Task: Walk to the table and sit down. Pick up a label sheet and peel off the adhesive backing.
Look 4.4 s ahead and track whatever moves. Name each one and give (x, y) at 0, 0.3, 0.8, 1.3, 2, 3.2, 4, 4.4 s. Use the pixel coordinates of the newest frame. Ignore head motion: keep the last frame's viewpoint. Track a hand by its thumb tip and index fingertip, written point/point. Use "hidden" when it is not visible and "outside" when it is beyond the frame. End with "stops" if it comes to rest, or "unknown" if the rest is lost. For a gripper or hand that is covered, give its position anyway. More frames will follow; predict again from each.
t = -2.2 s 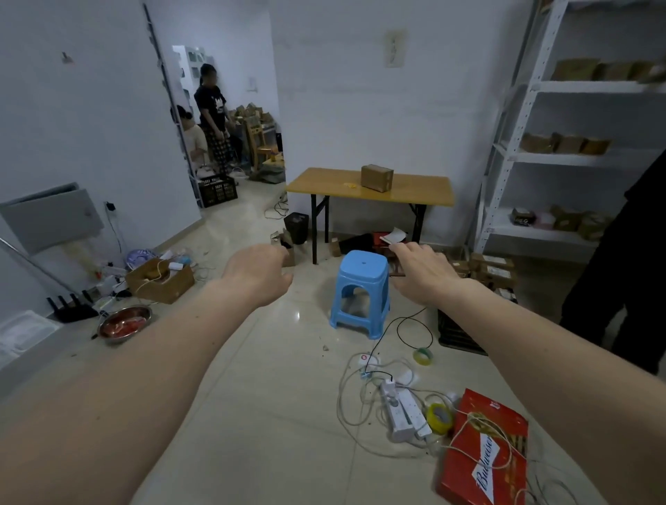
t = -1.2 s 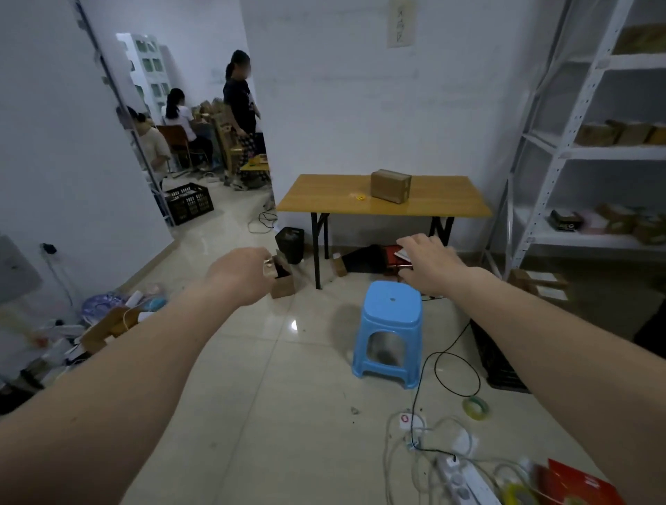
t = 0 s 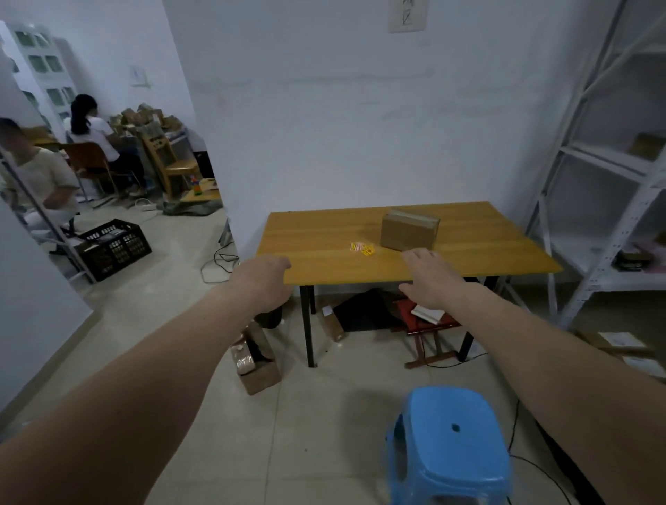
left hand: (292, 283)/(288, 259) (288, 247)/(287, 230) (321, 203)/(320, 197) (350, 182)/(350, 182) (373, 176)/(373, 175) (387, 197)/(387, 195) (370, 252)/(370, 249) (368, 253)/(355, 249)
right hand: (401, 284)/(403, 256) (366, 250)/(368, 226) (372, 215)/(375, 198) (397, 190)/(396, 188) (408, 172)/(406, 176) (429, 201)/(424, 205) (398, 248)/(401, 249) (382, 257)/(380, 252)

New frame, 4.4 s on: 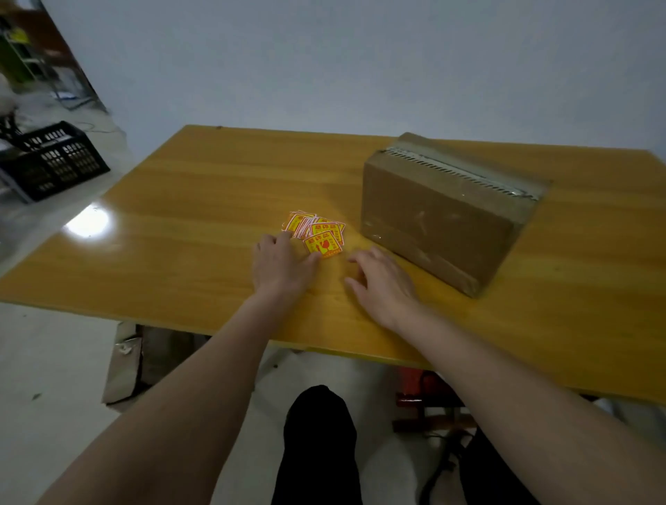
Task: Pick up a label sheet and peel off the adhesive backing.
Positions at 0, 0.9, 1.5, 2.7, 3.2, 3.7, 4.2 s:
yellow and red fragile label: (324, 245) (322, 238) (406, 269) (426, 281) (426, 278) (433, 287) (436, 280)
left hand: (318, 252)/(291, 233) (322, 250)/(312, 250) (394, 282)/(393, 262) (403, 284)/(411, 275) (428, 297)/(401, 257) (416, 289)/(424, 265) (432, 306)/(431, 284)
right hand: (345, 275)/(347, 256) (332, 261)/(333, 242) (411, 273)/(415, 249) (433, 292)/(437, 302) (448, 285)/(445, 294) (442, 286)/(447, 291) (449, 281)/(454, 296)

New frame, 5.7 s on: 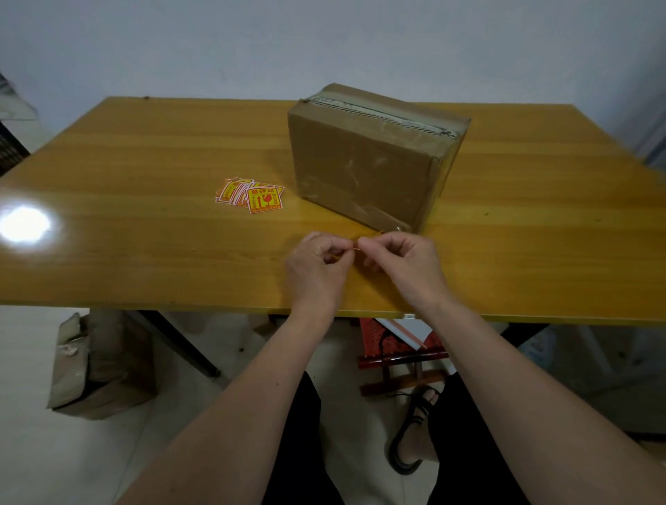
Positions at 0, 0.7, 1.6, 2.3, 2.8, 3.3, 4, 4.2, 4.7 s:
left hand: (354, 249)/(359, 243) (361, 248)/(360, 229) (359, 250)/(359, 243) (354, 255)/(361, 247) (354, 249)/(360, 243) (355, 247)/(358, 239) (365, 251)/(368, 245) (355, 252)/(361, 246) (360, 247)/(361, 243)
right hand: (361, 241)/(362, 254) (374, 243)/(371, 236) (363, 246)/(360, 255) (352, 255)/(365, 256) (359, 254)/(357, 244) (380, 238)/(374, 235) (368, 248)/(367, 240) (357, 251)/(365, 240) (369, 247)/(361, 240)

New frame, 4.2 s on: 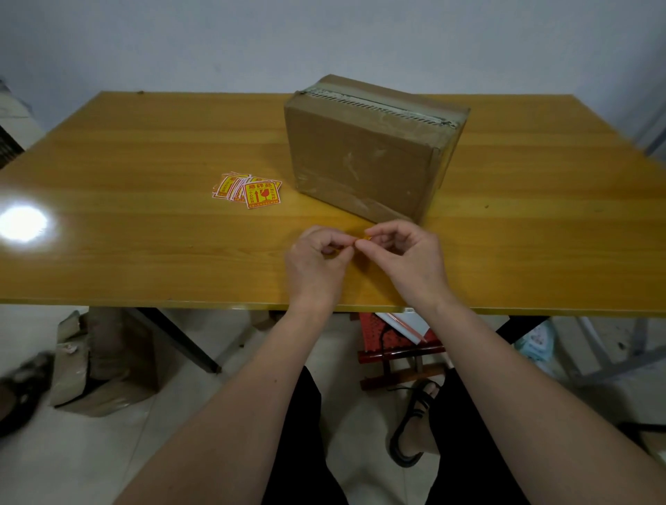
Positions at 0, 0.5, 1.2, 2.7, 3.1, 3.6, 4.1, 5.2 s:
right hand: (356, 245)/(365, 234) (368, 240)/(361, 234) (364, 244)/(361, 235) (362, 242)/(360, 235) (363, 243)/(365, 227) (366, 239)/(365, 232) (368, 233)/(369, 226) (369, 231)/(364, 237)

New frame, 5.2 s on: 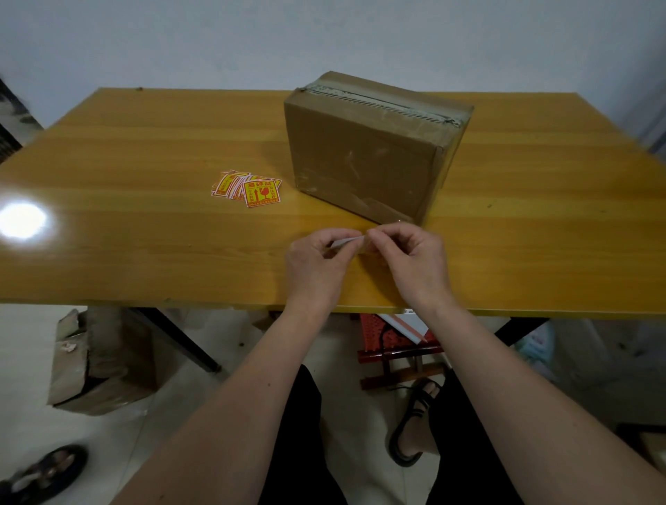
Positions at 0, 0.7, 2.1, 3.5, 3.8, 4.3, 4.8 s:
right hand: (370, 231)/(365, 237) (368, 233)/(366, 234) (366, 233)/(367, 235) (365, 245)/(362, 246) (362, 238)/(363, 243) (367, 236)/(368, 240) (372, 237)/(375, 223)

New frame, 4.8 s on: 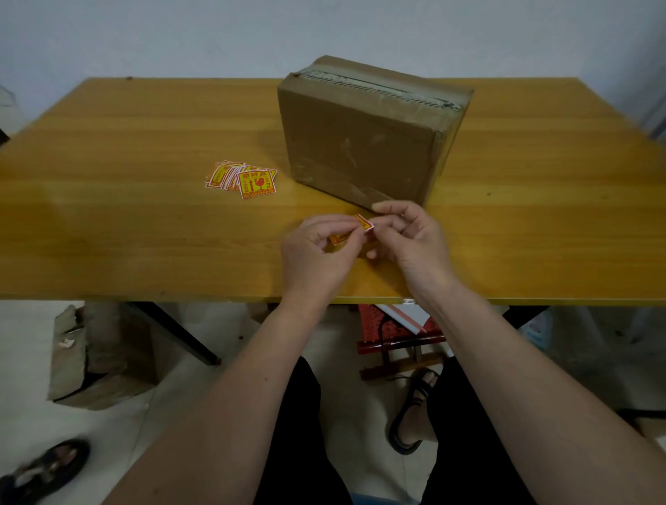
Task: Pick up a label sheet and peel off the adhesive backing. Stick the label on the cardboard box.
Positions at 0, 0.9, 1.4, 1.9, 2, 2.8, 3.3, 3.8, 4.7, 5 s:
yellow and red fragile label: (355, 227) (356, 226) (357, 227) (369, 229) (372, 225) (362, 227) (359, 224) (349, 217) (350, 201) (373, 205)
white label backing paper: hidden hidden hidden hidden hidden (370, 218) (368, 221) (365, 218) (435, 248) (445, 243)
left hand: (363, 229)/(366, 220) (365, 231)/(364, 215) (365, 236)/(368, 225) (368, 231)/(373, 223) (371, 229)/(375, 224) (359, 223)/(361, 227) (349, 218)/(351, 222) (332, 211)/(336, 210) (326, 202)/(320, 206) (350, 203)/(341, 213)
right hand: (370, 227)/(373, 212) (371, 227)/(379, 217) (370, 228)/(379, 220) (373, 229)/(387, 217) (375, 227)/(388, 215) (368, 230)/(379, 210) (371, 227)/(385, 209) (377, 227)/(390, 207) (448, 233)/(448, 230) (460, 214)/(461, 210)

